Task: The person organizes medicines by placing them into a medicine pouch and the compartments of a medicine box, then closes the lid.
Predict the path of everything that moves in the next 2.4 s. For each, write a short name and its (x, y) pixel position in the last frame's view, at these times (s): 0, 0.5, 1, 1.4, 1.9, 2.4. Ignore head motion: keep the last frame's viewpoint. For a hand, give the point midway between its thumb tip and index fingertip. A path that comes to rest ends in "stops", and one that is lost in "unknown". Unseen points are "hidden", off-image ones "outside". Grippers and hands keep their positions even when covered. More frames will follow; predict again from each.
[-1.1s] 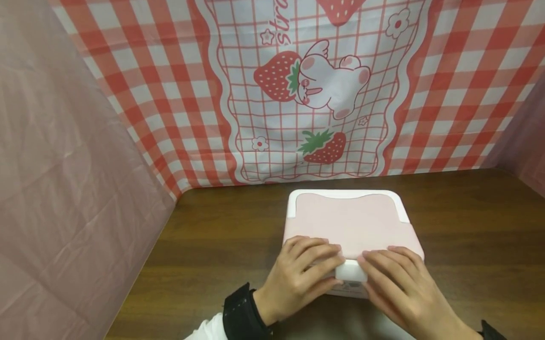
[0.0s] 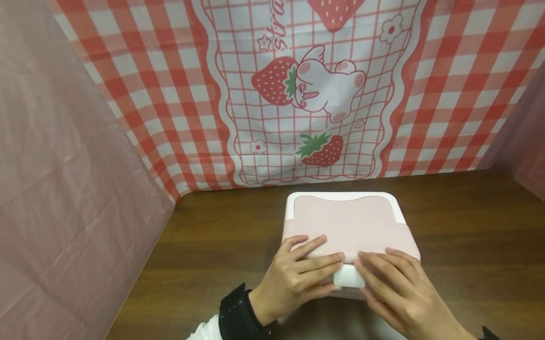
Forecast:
left hand: (344, 275) (345, 278) (343, 274) (343, 268) (321, 251) unknown
right hand: (364, 278) (362, 280) (363, 279) (363, 276) (380, 256) unknown

